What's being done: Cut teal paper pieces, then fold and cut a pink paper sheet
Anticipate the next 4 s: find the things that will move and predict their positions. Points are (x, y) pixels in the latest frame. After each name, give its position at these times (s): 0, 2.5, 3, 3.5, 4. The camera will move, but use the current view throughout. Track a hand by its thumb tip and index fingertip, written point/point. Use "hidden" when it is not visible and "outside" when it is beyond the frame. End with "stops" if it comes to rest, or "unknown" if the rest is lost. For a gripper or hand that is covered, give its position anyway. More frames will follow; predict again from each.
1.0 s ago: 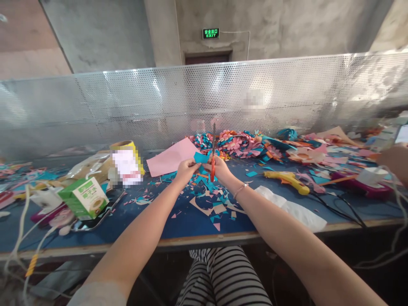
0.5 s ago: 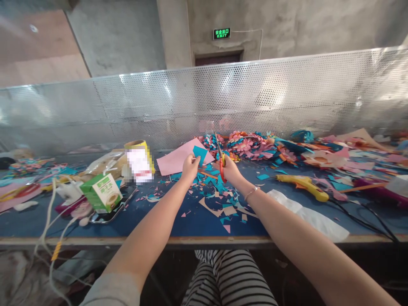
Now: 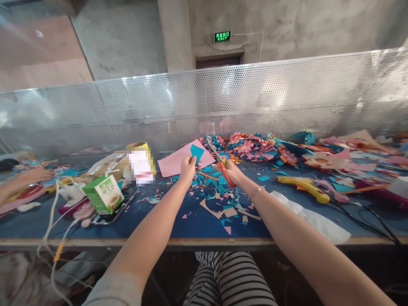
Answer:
right hand: (214, 167)/(223, 167) (208, 171)/(213, 175) (209, 171)/(217, 176) stops

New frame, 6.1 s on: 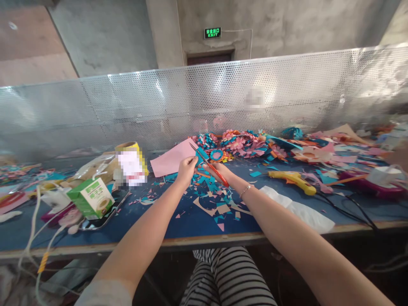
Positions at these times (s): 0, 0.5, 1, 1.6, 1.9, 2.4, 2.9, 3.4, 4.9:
red and yellow scissors: (211, 167) (215, 164) (219, 165) (235, 173) (235, 173) (235, 173) (235, 173) (235, 173) (215, 171)
small teal paper piece: (199, 156) (195, 158) (193, 157) (204, 163) (205, 163) (204, 162) (206, 165) (205, 163) (192, 158)
left hand: (199, 157)/(200, 163) (195, 155)/(196, 161) (197, 159)/(193, 160) (207, 165)/(203, 164) (207, 162)/(205, 165) (203, 163)/(202, 166) (206, 169)/(206, 164) (208, 168)/(207, 163) (195, 156)/(192, 157)
right hand: (201, 167)/(210, 174) (210, 165)/(217, 166) (219, 166)/(223, 168) (205, 164)/(211, 168) (204, 166)/(213, 167) (204, 167)/(211, 167) (209, 167)/(210, 164) (206, 167)/(210, 164) (205, 171)/(209, 170)

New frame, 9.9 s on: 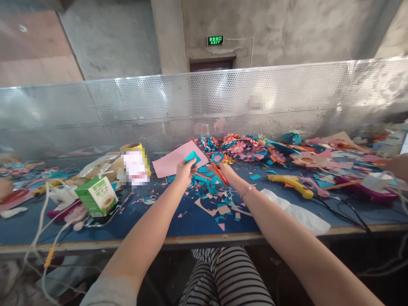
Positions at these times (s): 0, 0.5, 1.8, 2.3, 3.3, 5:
red and yellow scissors: (216, 170) (224, 177) (224, 181) (224, 181) (220, 169) (214, 169)
small teal paper piece: (193, 158) (197, 160) (205, 165) (205, 164) (194, 160) (191, 158)
left hand: (198, 158)/(194, 160) (198, 162)/(195, 162) (205, 165)/(203, 166) (206, 166)/(204, 165) (199, 161)/(194, 160) (196, 156)/(193, 158)
right hand: (207, 167)/(214, 173) (221, 179)/(224, 170) (211, 166)/(209, 161) (212, 164)/(210, 162) (217, 170)/(222, 170) (208, 171)/(213, 173)

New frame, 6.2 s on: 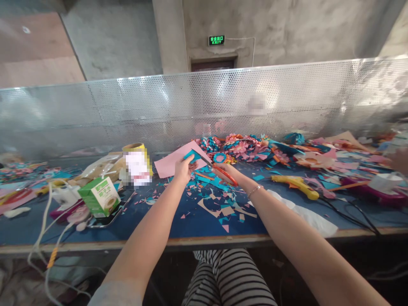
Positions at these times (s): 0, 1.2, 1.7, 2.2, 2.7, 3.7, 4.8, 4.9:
red and yellow scissors: (217, 169) (214, 169) (214, 170) (214, 170) (221, 169) (228, 180) stops
small teal paper piece: (192, 157) (192, 156) (193, 158) (194, 158) (195, 159) (209, 166) stops
left hand: (195, 154)/(193, 156) (196, 154)/(195, 158) (197, 155)/(197, 159) (198, 156)/(197, 160) (199, 158)/(197, 160) (211, 170)/(210, 168) (206, 168)/(211, 165) (206, 169)/(213, 166)
right hand: (210, 171)/(213, 174) (207, 170)/(212, 174) (208, 169)/(210, 172) (207, 170)/(208, 171) (216, 171)/(222, 168) (213, 169)/(211, 168) (212, 163)/(215, 162) (212, 164)/(215, 161)

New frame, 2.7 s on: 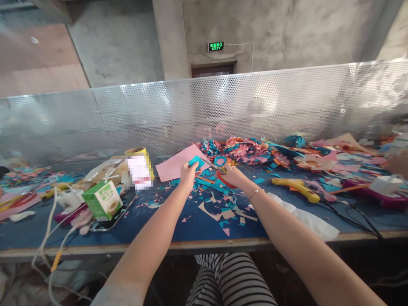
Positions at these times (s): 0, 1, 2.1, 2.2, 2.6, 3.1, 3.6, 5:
red and yellow scissors: (221, 173) (228, 184) stops
small teal paper piece: (196, 162) (209, 170) (210, 170) stops
left hand: (200, 161)/(198, 163) (212, 173)/(211, 171) (206, 172)/(212, 168) (207, 172)/(213, 169) (211, 170)/(211, 169) (212, 170)/(210, 169) (213, 172)/(209, 171) (217, 173)/(212, 172)
right hand: (217, 174)/(223, 171) (214, 172)/(212, 171) (213, 166)/(215, 165) (213, 167)/(216, 164) (212, 168)/(215, 163) (214, 168)/(214, 163) (212, 168)/(212, 162) (210, 166)/(217, 171)

